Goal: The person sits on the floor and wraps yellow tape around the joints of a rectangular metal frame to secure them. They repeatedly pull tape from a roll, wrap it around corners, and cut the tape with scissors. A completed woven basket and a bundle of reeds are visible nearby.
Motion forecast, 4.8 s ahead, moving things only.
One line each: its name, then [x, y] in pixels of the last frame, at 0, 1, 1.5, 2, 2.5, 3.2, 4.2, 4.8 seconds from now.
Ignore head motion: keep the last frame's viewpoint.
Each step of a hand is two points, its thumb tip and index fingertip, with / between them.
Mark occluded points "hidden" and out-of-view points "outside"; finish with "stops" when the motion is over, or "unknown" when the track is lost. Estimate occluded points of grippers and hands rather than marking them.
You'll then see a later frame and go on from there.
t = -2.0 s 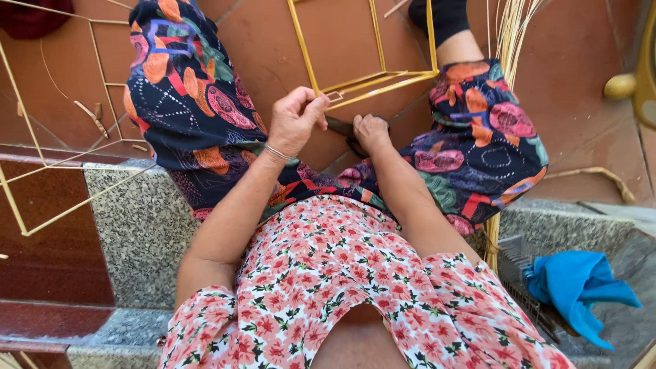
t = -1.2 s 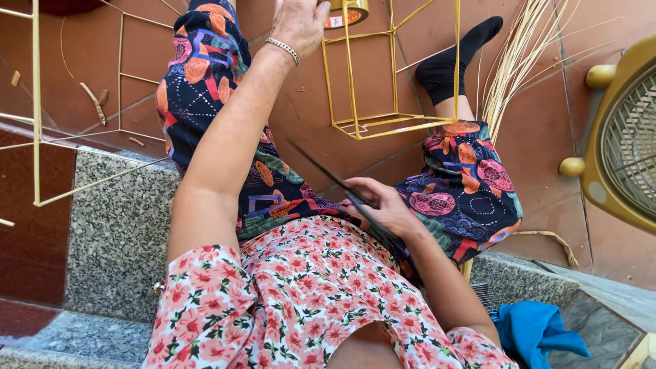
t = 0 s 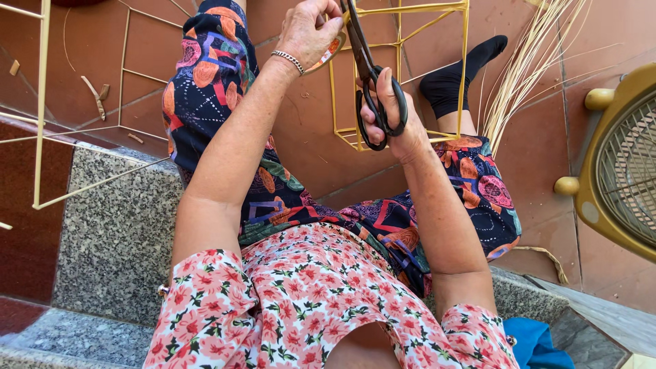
black scissors: [369, 80] [339, 170] [346, 172] stops
yellow tape roll: [322, 47] [325, 76] [326, 76] [302, 93] [278, 123] [335, 161] [106, 175] outside
yellow-taped metal box frame: [398, 64] [403, 76] [399, 71] [378, 76] [358, 70] [369, 58] [363, 44] outside
left hand: [339, 22]/[334, 19] [361, 47]/[353, 50] [360, 52]/[354, 51] [328, 71]/[324, 71] [292, 95]/[288, 95] [337, 141]/[338, 141] [104, 159]/[98, 167] outside
right hand: [389, 70]/[355, 85] [339, 190]/[352, 165] [368, 165]/[373, 158] [436, 143]/[438, 133] [414, 159]/[416, 159] [367, 176]/[378, 167] [426, 131]/[428, 120] [379, 64]/[385, 55]

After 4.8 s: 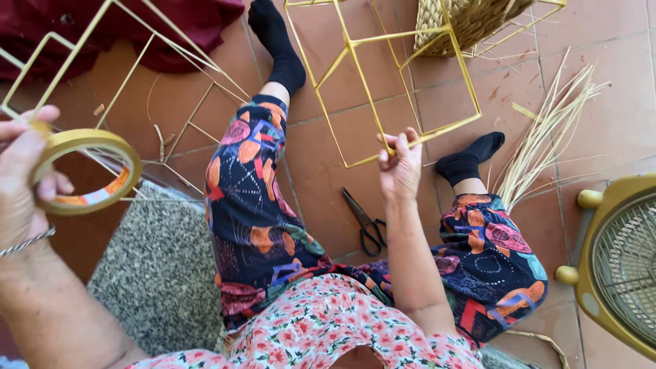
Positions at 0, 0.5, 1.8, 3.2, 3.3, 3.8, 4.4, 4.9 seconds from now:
yellow tape roll: [84, 171] outside [391, 161] [360, 171] [372, 208] [434, 236] [448, 237] [446, 227]
yellow-taped metal box frame: [381, 70] [361, 4] [447, 124] stops
cream metal box frame: [133, 92] [133, 92] [388, 114] [407, 145] [416, 150] [467, 177] [467, 177] [458, 175]
left hand: [38, 135]/[39, 131] outside [393, 126]/[390, 132] [358, 146]/[359, 150] [366, 185]/[369, 187] [437, 236]/[448, 229] [435, 263]/[453, 221] [442, 235]/[453, 205]
right hand: [406, 134]/[411, 129] [337, 46]/[332, 57] [452, 199]/[453, 197] [442, 202]/[448, 190] [441, 203]/[455, 191] [451, 242]/[462, 234] [476, 225]/[483, 230] [487, 215]/[488, 217]

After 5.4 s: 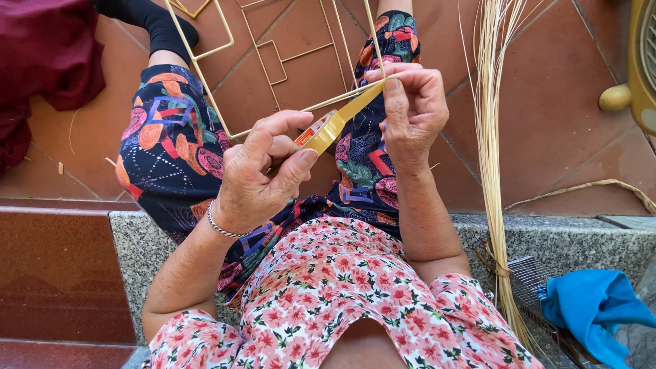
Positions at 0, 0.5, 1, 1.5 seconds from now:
yellow tape roll: [310, 139] [242, 163] [193, 155] [205, 141]
cream metal box frame: [290, 53] [280, 48] [278, 46] [282, 56]
left hand: [310, 154]/[304, 116] [263, 165]/[247, 133] [244, 133]/[201, 144] [239, 133]/[240, 126]
right hand: [393, 80]/[394, 81] [387, 68]/[407, 60] [390, 70]/[411, 65] [380, 77]/[373, 75]

